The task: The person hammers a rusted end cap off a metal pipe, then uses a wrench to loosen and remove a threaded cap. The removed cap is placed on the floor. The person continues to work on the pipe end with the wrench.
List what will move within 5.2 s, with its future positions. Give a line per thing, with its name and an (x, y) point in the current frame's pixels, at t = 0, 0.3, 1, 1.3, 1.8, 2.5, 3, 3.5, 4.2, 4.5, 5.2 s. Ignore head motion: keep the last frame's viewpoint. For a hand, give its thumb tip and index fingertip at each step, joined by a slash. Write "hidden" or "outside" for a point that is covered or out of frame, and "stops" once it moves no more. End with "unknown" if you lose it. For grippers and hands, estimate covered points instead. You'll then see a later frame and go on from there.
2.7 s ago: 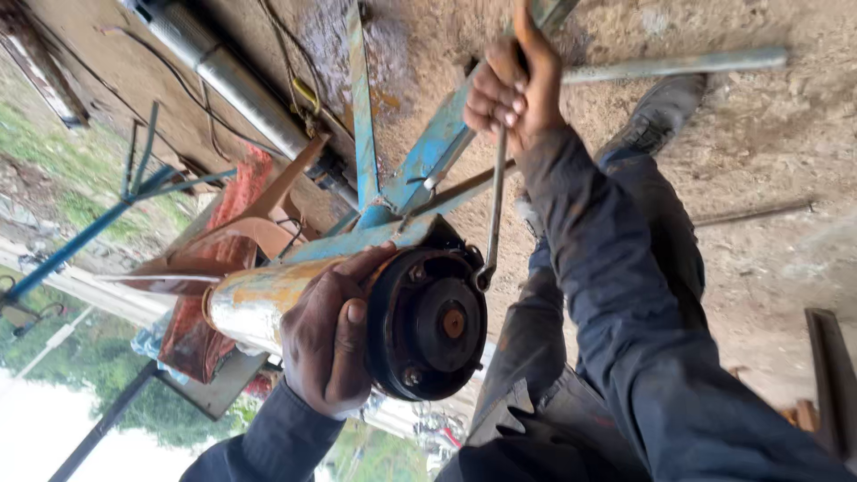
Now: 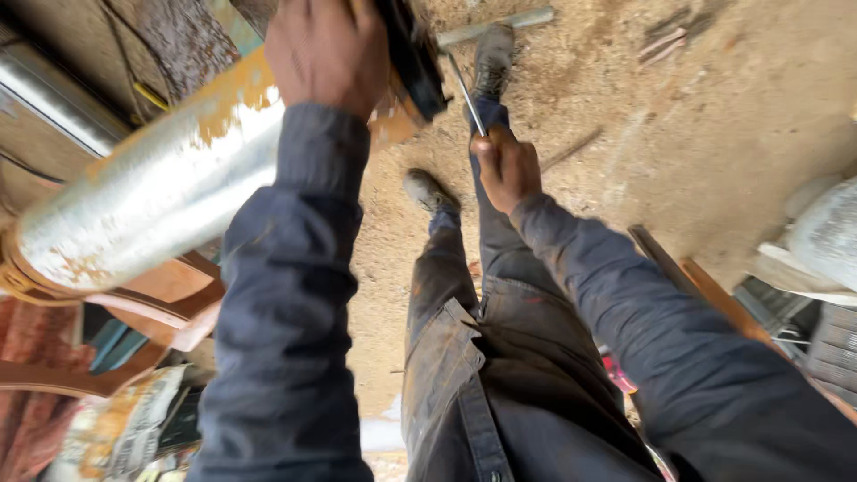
metal wrench: (467, 96) (438, 128) (419, 52) (425, 31) outside outside (448, 50) (478, 101) (435, 88) (378, 2) (478, 101)
left hand: outside (324, 12)/(340, 46) outside (356, 11)/(353, 30) outside outside/(339, 2) outside outside outside outside (319, 7)/(328, 4)
right hand: (479, 140)/(482, 145) (518, 96)/(474, 103) outside outside outside outside (502, 85)/(455, 97) (497, 103)/(509, 59) (501, 13)/(468, 45) outside (493, 199)/(492, 209)

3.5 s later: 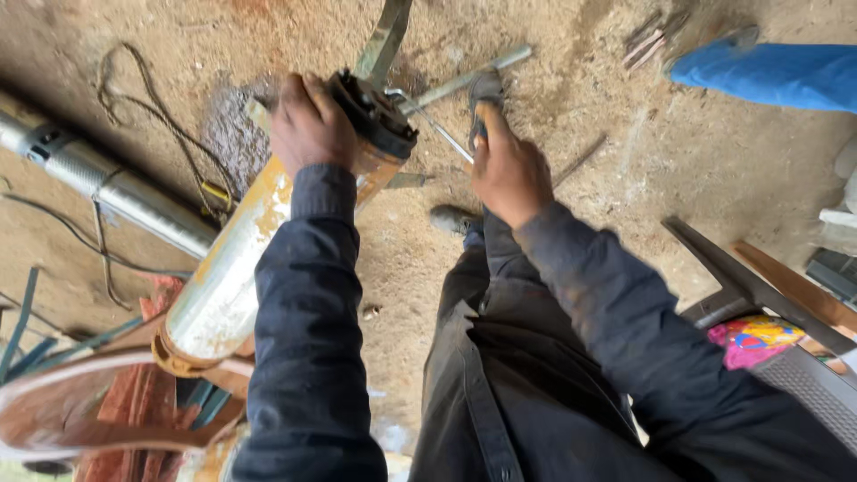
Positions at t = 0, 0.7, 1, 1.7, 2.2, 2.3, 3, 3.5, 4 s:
metal wrench: (457, 146) (430, 139) (367, 89) (446, 151) (438, 137) (428, 130) (440, 150) (460, 105) (429, 112)
left hand: (306, 77)/(311, 89) (314, 102)/(318, 93) (308, 100)/(310, 90) (317, 112)/(324, 107) (300, 98)/(314, 106) (299, 100)/(312, 102) (315, 114)/(321, 103) stops
right hand: (472, 145)/(475, 108) (473, 67)/(450, 99) outside/(328, 11) (467, 224)/(474, 231) (459, 154)/(466, 153) (437, 144)/(447, 147) (428, 150)/(444, 162) (448, 111)/(463, 132) (402, 131)/(409, 142)

